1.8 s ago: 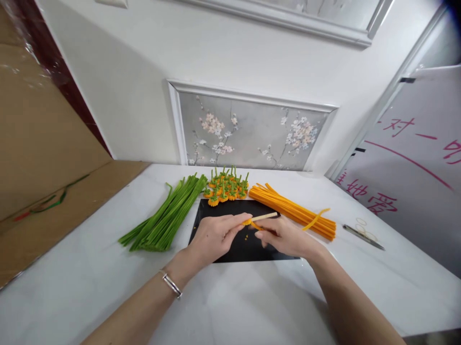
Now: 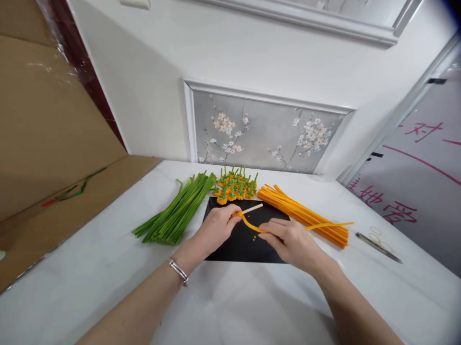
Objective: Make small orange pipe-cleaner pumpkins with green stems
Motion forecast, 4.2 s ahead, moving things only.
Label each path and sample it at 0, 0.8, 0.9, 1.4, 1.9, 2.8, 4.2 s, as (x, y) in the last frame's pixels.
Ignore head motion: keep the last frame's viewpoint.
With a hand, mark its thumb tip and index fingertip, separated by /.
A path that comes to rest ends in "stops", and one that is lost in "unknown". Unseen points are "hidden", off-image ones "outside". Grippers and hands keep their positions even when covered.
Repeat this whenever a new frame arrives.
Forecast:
thin wooden stick: (246, 211) (271, 234) (270, 231) (254, 219) (264, 230) (265, 226) (250, 212)
orange pipe cleaner: (254, 228) (265, 225) (261, 229) (255, 241) (262, 223) (259, 235) (253, 225)
left hand: (240, 215)/(244, 216) (257, 231)/(264, 229) (255, 228)/(267, 221) (244, 222)/(251, 220) (252, 230)/(257, 229) (253, 226)/(261, 222) (240, 215)/(247, 213)
right hand: (263, 233)/(260, 237) (269, 224)/(269, 233) (265, 231)/(268, 240) (259, 248)/(275, 263) (269, 218)/(262, 220) (261, 241)/(272, 252) (263, 227)/(258, 231)

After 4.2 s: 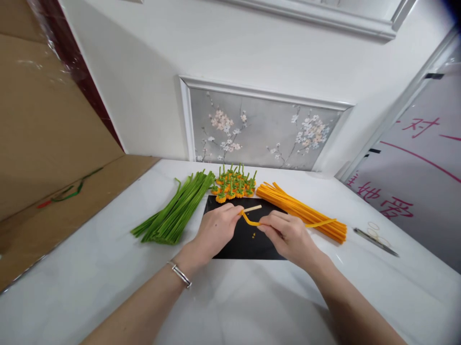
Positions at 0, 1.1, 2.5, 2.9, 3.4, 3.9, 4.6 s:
thin wooden stick: (249, 210) (264, 218) (245, 204) (261, 223) (267, 231) (258, 216) (255, 221)
orange pipe cleaner: (252, 223) (260, 226) (248, 225) (258, 220) (263, 219) (254, 226) (255, 230)
left hand: (239, 213)/(246, 211) (253, 221)/(259, 218) (238, 210)/(244, 207) (247, 223)/(251, 224) (254, 227)/(260, 230) (247, 218)/(255, 215) (246, 222)/(252, 220)
right hand: (262, 225)/(258, 229) (264, 226)/(272, 241) (253, 234)/(253, 240) (266, 214)/(261, 218) (269, 210)/(265, 212) (259, 233)/(265, 244) (259, 233)/(265, 245)

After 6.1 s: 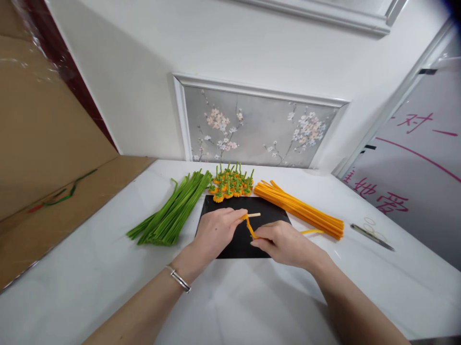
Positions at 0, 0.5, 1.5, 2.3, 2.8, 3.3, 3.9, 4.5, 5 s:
thin wooden stick: (251, 216) (257, 225) (260, 218) (256, 219) (254, 215) (251, 208) (253, 220) (260, 227) (261, 227)
orange pipe cleaner: (251, 230) (255, 223) (254, 220) (250, 221) (249, 216) (248, 217) (251, 223) (256, 220) (255, 225)
left hand: (240, 217)/(247, 213) (244, 226)/(250, 223) (244, 221)/(256, 212) (249, 226)/(252, 233) (250, 221)/(245, 236) (246, 216)/(249, 206) (245, 222)/(249, 223) (252, 229)/(251, 232) (253, 230)/(257, 222)
right hand: (253, 240)/(268, 252) (260, 219)/(258, 222) (259, 227)/(270, 238) (257, 218)/(255, 224) (257, 220)/(249, 216) (258, 224)/(254, 233) (261, 222)/(253, 225) (263, 213)/(259, 217) (264, 226)/(264, 237)

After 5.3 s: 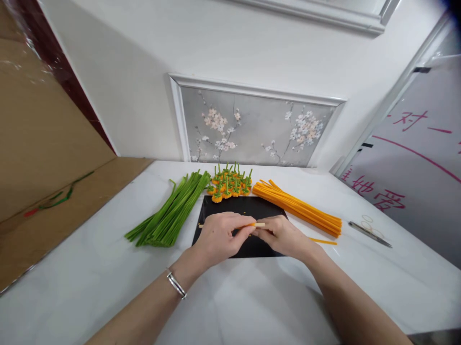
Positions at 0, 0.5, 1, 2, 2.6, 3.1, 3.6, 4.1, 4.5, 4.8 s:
thin wooden stick: (259, 225) (260, 227) (256, 220) (260, 232) (256, 221) (250, 217) (260, 231) (261, 225) (258, 221) (257, 219)
left hand: (251, 225)/(258, 227) (250, 227)/(259, 226) (245, 222)/(253, 209) (257, 234)/(255, 235) (249, 222)/(254, 217) (245, 220)/(247, 218) (254, 232)/(255, 233) (253, 228)/(260, 224) (251, 227)/(261, 227) (251, 224)/(259, 225)
right hand: (255, 230)/(261, 242) (255, 231)/(260, 241) (254, 233)/(264, 244) (260, 218)/(257, 222) (256, 234)/(266, 244) (259, 238)/(268, 249) (264, 214)/(260, 218) (263, 229)/(257, 230) (259, 226)/(253, 222) (254, 223)/(251, 221)

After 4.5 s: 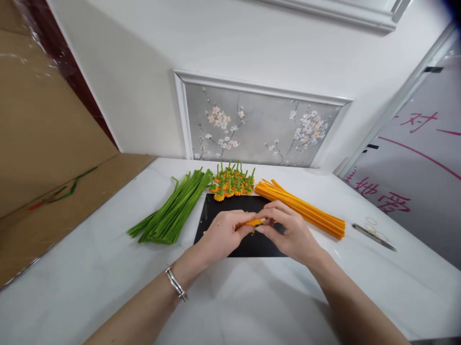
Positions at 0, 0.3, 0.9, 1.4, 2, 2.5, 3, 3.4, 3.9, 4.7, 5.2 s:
thin wooden stick: (261, 220) (261, 218) (261, 216) (261, 216) (260, 215) (257, 217) (257, 216) (258, 212) (251, 203) (262, 223) (269, 227)
left hand: (254, 226)/(264, 226) (254, 223)/(262, 225) (251, 219)/(264, 213) (251, 219)/(264, 213) (248, 217)/(260, 214) (256, 221)/(259, 227) (253, 221)/(256, 226) (250, 218)/(250, 228) (245, 209)/(241, 225) (246, 224)/(255, 223) (252, 226)/(263, 220)
right hand: (263, 225)/(256, 221) (257, 222)/(254, 220) (255, 221)/(257, 216) (255, 220)/(257, 216) (255, 218)/(257, 214) (259, 218)/(254, 219) (260, 216)/(258, 217) (270, 208)/(266, 205) (253, 219)/(246, 227) (266, 214)/(261, 215) (265, 221)/(264, 231)

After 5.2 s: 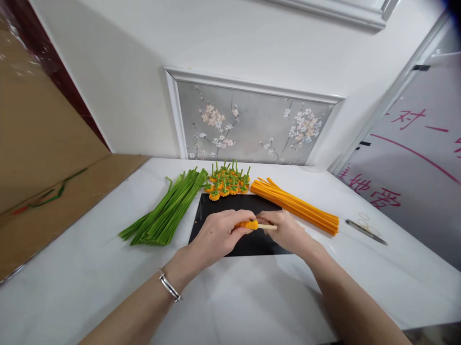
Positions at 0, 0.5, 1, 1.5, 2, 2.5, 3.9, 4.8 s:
thin wooden stick: (263, 226) (247, 212) (262, 228) (260, 216) (252, 217) (262, 227) (261, 229) (248, 213)
left hand: (246, 226)/(257, 220) (236, 217)/(246, 212) (245, 228)/(255, 227) (243, 222)/(256, 214) (238, 221)/(248, 216) (251, 228)/(257, 230) (250, 228)/(256, 229) (239, 216)/(246, 214)
right hand: (260, 221)/(258, 231) (256, 231)/(254, 237) (264, 210)/(260, 213) (260, 225)/(269, 237) (259, 225)/(256, 231) (263, 212)/(258, 216) (263, 212)/(258, 215) (256, 233)/(262, 244)

